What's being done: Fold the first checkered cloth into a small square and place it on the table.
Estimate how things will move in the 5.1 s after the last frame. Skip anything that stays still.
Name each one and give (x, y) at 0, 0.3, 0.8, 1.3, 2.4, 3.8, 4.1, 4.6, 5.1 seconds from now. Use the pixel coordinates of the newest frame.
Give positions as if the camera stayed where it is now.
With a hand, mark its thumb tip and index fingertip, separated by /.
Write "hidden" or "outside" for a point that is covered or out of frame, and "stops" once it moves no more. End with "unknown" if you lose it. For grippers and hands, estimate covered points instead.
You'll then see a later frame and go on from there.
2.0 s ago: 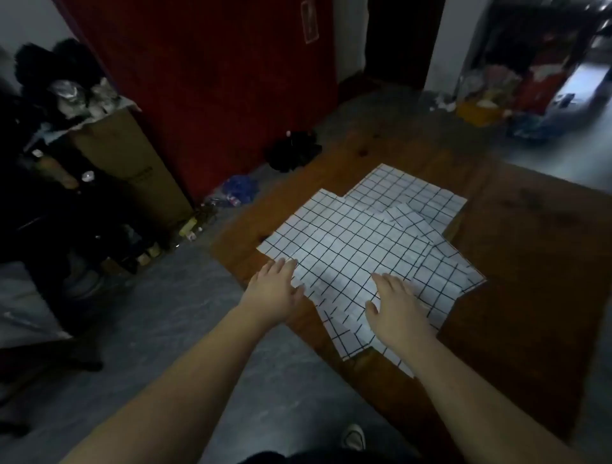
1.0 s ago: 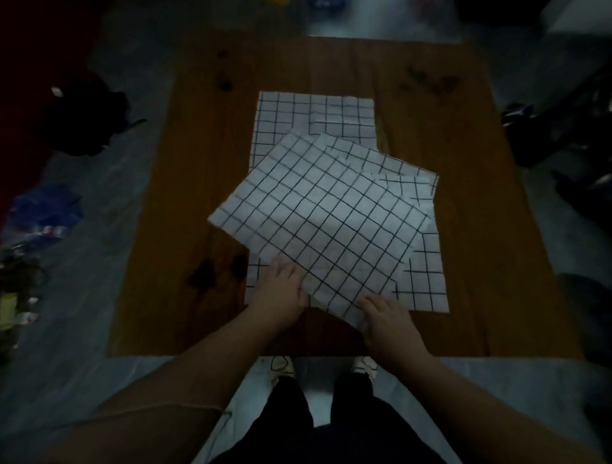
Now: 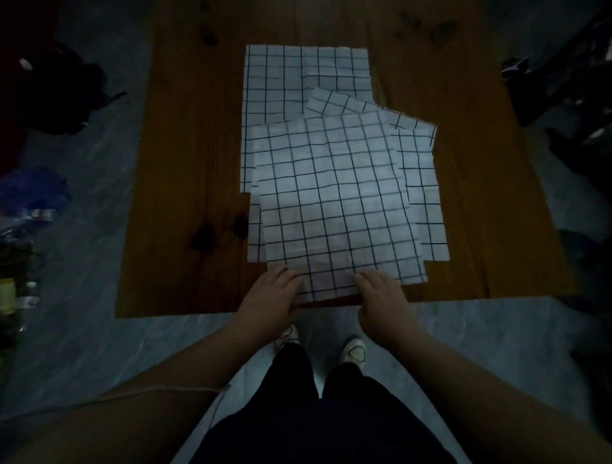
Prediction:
white checkered cloth: (335, 201) (334, 214) (338, 230) (339, 205) (324, 186) (336, 194) (344, 198) (347, 201) (336, 209)
left hand: (301, 309)/(301, 279) (275, 320)/(287, 299) (267, 307)/(272, 302) (266, 211)/(270, 205) (302, 230)/(310, 213) (293, 240)/(296, 234) (293, 241)/(292, 239) (294, 245)/(296, 240) (267, 256)/(278, 232)
right hand: (362, 302)/(354, 271) (370, 315)/(372, 276) (415, 300)/(409, 303) (420, 192)/(416, 187) (369, 232)/(365, 228) (402, 238)/(396, 234) (397, 243)/(390, 218) (368, 245)/(355, 230) (405, 255)/(390, 233)

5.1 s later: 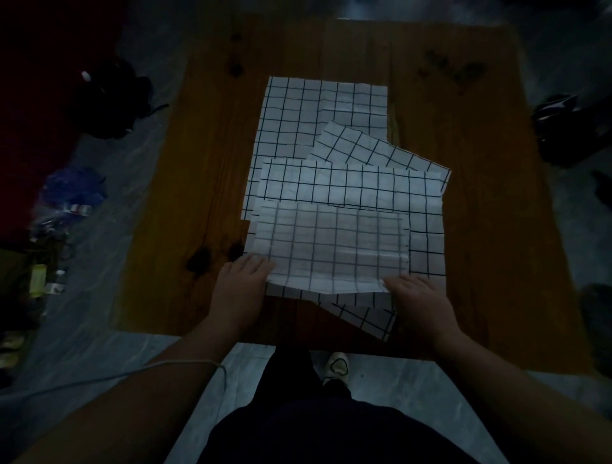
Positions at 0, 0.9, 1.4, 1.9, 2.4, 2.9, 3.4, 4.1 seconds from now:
white checkered cloth: (330, 249) (321, 261) (351, 247) (352, 230) (363, 184) (370, 219) (407, 250) (304, 222)
left hand: (254, 288)/(268, 265) (295, 291)/(311, 269) (307, 263)/(312, 263) (299, 204)/(303, 198) (337, 123)/(336, 101) (381, 157)/(395, 148) (395, 124)/(400, 129) (200, 113)/(224, 124)
right hand: (397, 305)/(384, 280) (382, 324)/(376, 298) (407, 227)/(397, 222) (441, 213)/(424, 203) (416, 254)/(415, 226) (451, 198)/(447, 159) (447, 183)/(442, 195) (365, 162)/(369, 175)

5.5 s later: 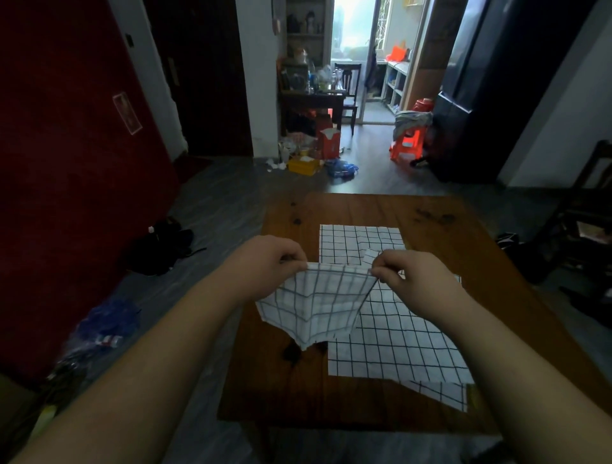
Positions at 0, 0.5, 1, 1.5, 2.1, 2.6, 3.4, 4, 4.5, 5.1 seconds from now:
white checkered cloth: (314, 300) (319, 317) (320, 315) (335, 331) (341, 328) (332, 334) (331, 326) (335, 315) (348, 329) (374, 308)
left hand: (307, 260)/(309, 266) (329, 273)/(328, 274) (284, 262)/(292, 265) (344, 306)/(340, 275) (344, 289)/(350, 289) (329, 274)/(334, 278) (334, 278)/(340, 283) (338, 282)/(343, 284) (355, 281)/(361, 286) (315, 303)/(328, 309)
right hand: (371, 268)/(371, 275) (330, 281)/(335, 286) (348, 283)/(344, 288) (347, 280)/(341, 287) (352, 288)/(353, 291) (359, 293)/(354, 297) (340, 287)/(338, 293) (360, 303)/(358, 294) (358, 287)/(363, 296) (404, 262)/(404, 272)

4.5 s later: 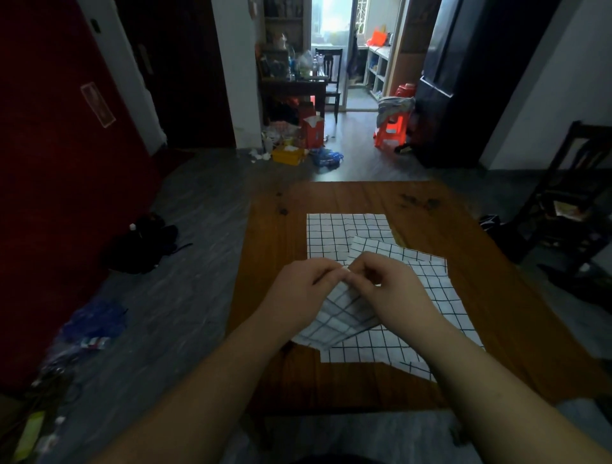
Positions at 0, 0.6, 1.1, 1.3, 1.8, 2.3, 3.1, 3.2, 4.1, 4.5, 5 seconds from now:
white checkered cloth: (337, 316) (362, 293) (343, 306) (345, 316) (353, 295) (356, 291) (336, 276) (340, 279) (334, 308) (344, 318) (342, 309)
left hand: (342, 267)/(348, 272) (303, 292)/(317, 297) (351, 272)/(353, 283) (348, 270)/(348, 290) (304, 303)/(319, 311) (334, 288)/(343, 287) (317, 256)/(329, 254) (322, 260)/(336, 256) (324, 277)/(329, 274) (332, 281)/(340, 276) (324, 279)/(331, 269)
right hand: (346, 274)/(351, 282) (390, 245)/(391, 256) (352, 268)/(351, 273) (355, 261)/(355, 266) (374, 251)/(372, 257) (375, 243)/(375, 251) (340, 314)/(333, 302) (355, 300)/(343, 296) (344, 283)/(349, 289) (349, 273)/(349, 282) (355, 274)/(345, 287)

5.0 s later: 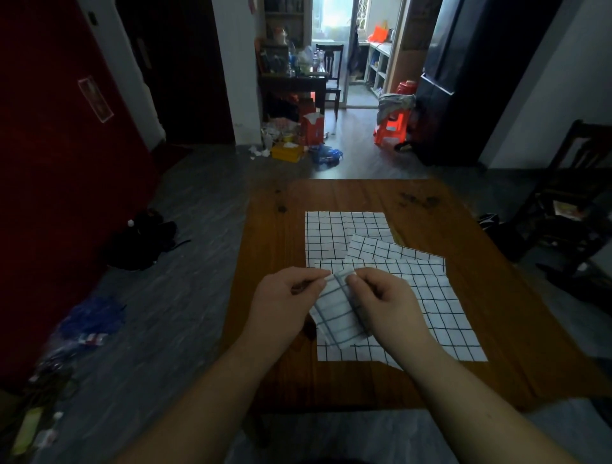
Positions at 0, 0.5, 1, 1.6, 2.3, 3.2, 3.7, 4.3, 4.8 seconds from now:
white checkered cloth: (338, 310) (335, 318) (329, 303) (337, 329) (344, 335) (443, 291) (493, 287) (376, 297) (165, 407)
left hand: (321, 279)/(328, 269) (335, 272)/(339, 273) (319, 257)/(324, 261) (336, 277)/(341, 281) (344, 285)/(343, 283) (412, 267)/(416, 266) (456, 267)/(469, 280) (360, 309)/(369, 311) (126, 448)/(139, 420)
right hand: (352, 275)/(342, 287) (343, 282)/(334, 290) (351, 282)/(346, 298) (336, 283)/(336, 301) (344, 292)/(348, 306) (454, 260)/(448, 262) (493, 250)/(487, 253) (392, 276)/(384, 284) (200, 384)/(188, 385)

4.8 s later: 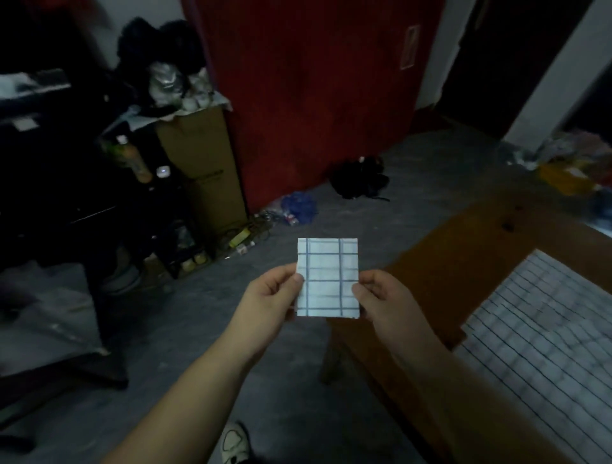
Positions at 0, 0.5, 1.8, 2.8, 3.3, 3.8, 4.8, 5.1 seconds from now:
white checkered cloth: (327, 277) (173, 192) (329, 61) (489, 54) (561, 56) outside outside outside
left hand: (297, 277)/(311, 270) (147, 193)/(160, 186) (320, 59)/(321, 59) (482, 50)/(483, 50) (555, 54)/(557, 53) outside outside outside
right hand: (353, 286)/(347, 280) (195, 197)/(191, 193) (339, 62)/(335, 65) (497, 58)/(491, 60) (566, 59)/(560, 61) outside outside outside

